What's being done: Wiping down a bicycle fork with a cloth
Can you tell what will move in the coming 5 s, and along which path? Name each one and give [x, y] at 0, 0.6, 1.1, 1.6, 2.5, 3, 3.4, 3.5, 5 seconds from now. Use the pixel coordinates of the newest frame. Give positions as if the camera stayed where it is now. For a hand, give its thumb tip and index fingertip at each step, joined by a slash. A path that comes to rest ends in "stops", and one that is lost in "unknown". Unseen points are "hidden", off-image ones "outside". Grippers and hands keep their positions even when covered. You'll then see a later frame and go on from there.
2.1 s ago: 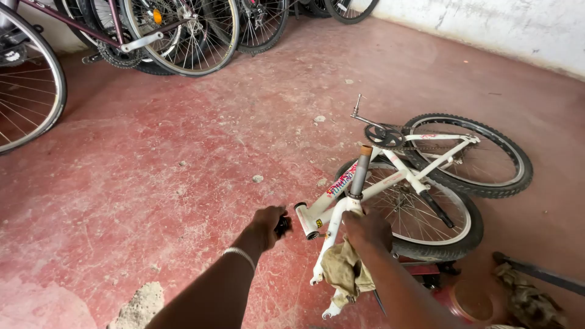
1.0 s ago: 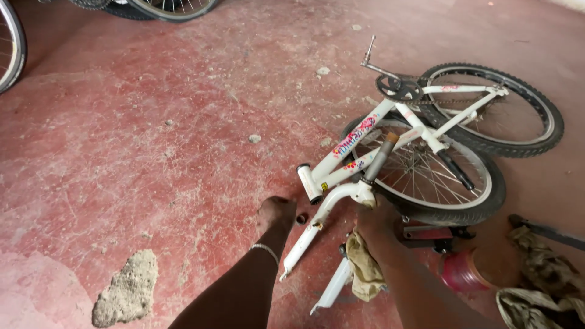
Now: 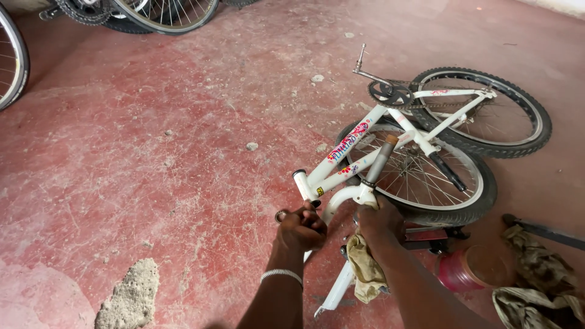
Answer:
white bicycle fork: [354, 204] [329, 221] [327, 247] [310, 247] [318, 199] [319, 195] [315, 201] [316, 204] outside
stained beige cloth: [366, 268] [371, 285] [411, 295] [383, 296] [329, 263] [328, 253] [329, 253] [331, 255] [282, 228]
thin ball bearing ring: [368, 184] [331, 198] [314, 216] [300, 207] hidden hidden hidden hidden [286, 131]
wide metal headset ring: [282, 216] [184, 319] stops
left hand: [304, 211]/[293, 211] [285, 173]/[290, 182] [297, 237]/[295, 215] [316, 222]/[309, 199] [286, 120]/[284, 138] [306, 114]/[306, 130] [304, 139]/[305, 144] [305, 143]/[305, 145] [274, 113]/[281, 111]
right hand: [365, 208]/[367, 204] [337, 237]/[337, 225] [346, 261]/[342, 251] [329, 255]/[324, 241] [321, 214]/[326, 210] [317, 205]/[330, 197] [320, 209]/[338, 203] [322, 209]/[341, 206] [284, 84]/[291, 107]

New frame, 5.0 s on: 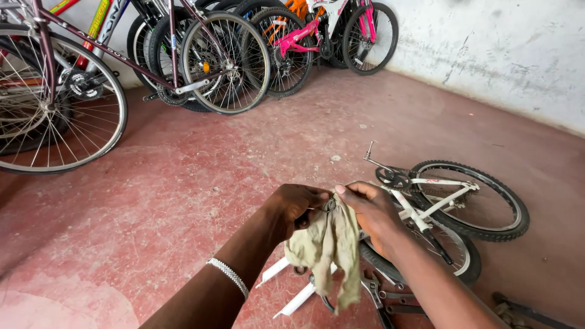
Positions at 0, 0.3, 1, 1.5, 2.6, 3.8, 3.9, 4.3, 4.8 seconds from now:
stained beige cloth: [327, 242] [321, 229] [320, 234] [332, 252] [327, 241] [336, 218] [335, 214] [333, 218] [327, 229]
thin ball bearing ring: [329, 203] [323, 194] hidden hidden [316, 181] [340, 186] [337, 184] [321, 170] [324, 179]
left hand: [326, 196]/[327, 194] [321, 189]/[320, 187] [313, 191]/[319, 188] [333, 193]/[334, 189] [309, 176]/[310, 181] [328, 188]/[331, 191] [329, 187]/[330, 185] [317, 169]/[313, 174] [341, 178]/[335, 185]
right hand: [333, 189]/[334, 195] [346, 195]/[345, 201] [316, 187]/[321, 188] [351, 186]/[343, 194] [313, 201]/[329, 182] [379, 172]/[362, 175] [377, 179]/[369, 177] [366, 181]/[364, 177] [347, 179]/[342, 178]

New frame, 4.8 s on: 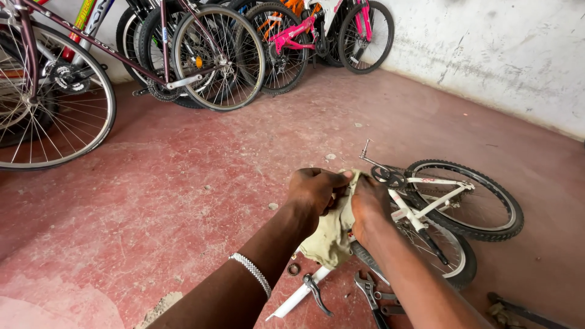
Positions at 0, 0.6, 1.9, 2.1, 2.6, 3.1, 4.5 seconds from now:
stained beige cloth: [333, 228] [324, 227] [329, 245] [327, 236] [333, 239] [340, 242] [347, 250]
thin ball bearing ring: [332, 178] [335, 189] [338, 193] [325, 186] [339, 194] [341, 198] [337, 194]
left hand: [349, 177]/[344, 184] [334, 178]/[332, 188] [335, 188]/[334, 189] [318, 186]/[322, 189] [336, 186]/[333, 194] [336, 193]/[339, 195] [332, 196]/[333, 200]
right hand: [355, 179]/[349, 178] [348, 176]/[336, 182] [341, 187]/[332, 183] [345, 186]/[338, 184] [334, 181]/[332, 184] [339, 181]/[343, 189] [357, 191]/[353, 191]

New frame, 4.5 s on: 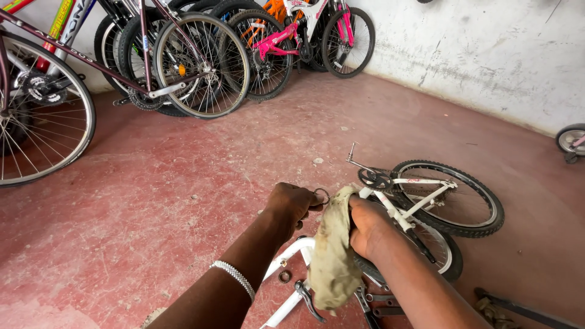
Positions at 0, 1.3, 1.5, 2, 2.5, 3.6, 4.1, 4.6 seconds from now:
stained beige cloth: [333, 251] [319, 245] [321, 244] [327, 246] [323, 246] [326, 250] [320, 244] [315, 234]
left hand: [316, 200]/[317, 203] [316, 202]/[320, 202] [323, 198]/[323, 192] [316, 201]/[318, 192] [321, 196]/[321, 191] [315, 187]/[310, 197] [319, 189]/[316, 197] [304, 182]/[303, 186]
right hand: [339, 193]/[336, 194] [330, 198]/[324, 195] [340, 199]/[341, 199] [338, 190]/[340, 198] [333, 183]/[326, 196] [325, 193]/[322, 191] [338, 190]/[331, 199] [317, 184]/[316, 183]

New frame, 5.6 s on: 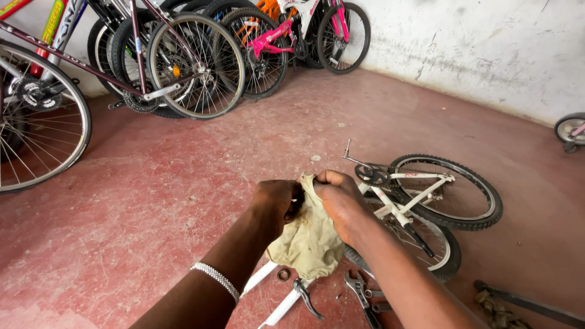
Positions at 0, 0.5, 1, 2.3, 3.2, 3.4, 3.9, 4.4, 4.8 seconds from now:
stained beige cloth: [307, 233] [322, 241] [308, 234] [313, 239] [309, 232] [312, 229] [318, 237] [322, 233] [336, 247]
left hand: [301, 188]/[302, 190] [314, 197]/[314, 197] [299, 189]/[304, 191] [309, 188]/[310, 195] [302, 187]/[301, 203] [312, 187]/[315, 199] [312, 189]/[316, 188] [294, 192]/[300, 198] [309, 189]/[312, 190]
right hand: [310, 186]/[307, 187] [313, 182]/[322, 186] [310, 187]/[307, 185] [324, 186]/[317, 188] [317, 184]/[311, 181] [332, 183]/[320, 187] [345, 174]/[340, 183] [318, 181]/[325, 185] [342, 179]/[341, 181]

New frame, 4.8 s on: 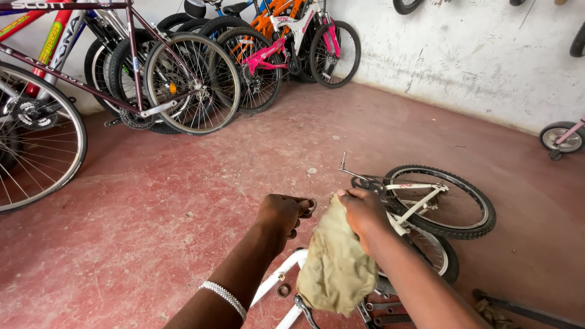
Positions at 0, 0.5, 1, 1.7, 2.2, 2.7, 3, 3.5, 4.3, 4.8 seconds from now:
stained beige cloth: [335, 260] [308, 248] [318, 255] [310, 241] [307, 259] [309, 243] [316, 249] [306, 257] [310, 258] [319, 263]
thin ball bearing ring: [309, 205] [310, 205] [313, 209] [310, 215] [308, 214] [305, 213] [310, 208] [306, 212] [314, 216] [313, 211]
left hand: [307, 204]/[309, 205] [309, 200]/[307, 200] [309, 191]/[309, 194] [312, 203]/[311, 211] [302, 196]/[306, 208] [306, 202]/[304, 205] [311, 199]/[313, 209] [306, 200]/[302, 211] [309, 213]/[308, 221] [310, 203]/[309, 213]
right hand: [339, 192]/[337, 194] [317, 204]/[324, 197] [322, 196]/[316, 201] [321, 202]/[316, 206] [303, 193]/[306, 204] [319, 195]/[317, 199] [320, 168]/[321, 184] [313, 206]/[315, 202] [317, 195]/[319, 205] [323, 206]/[326, 209]

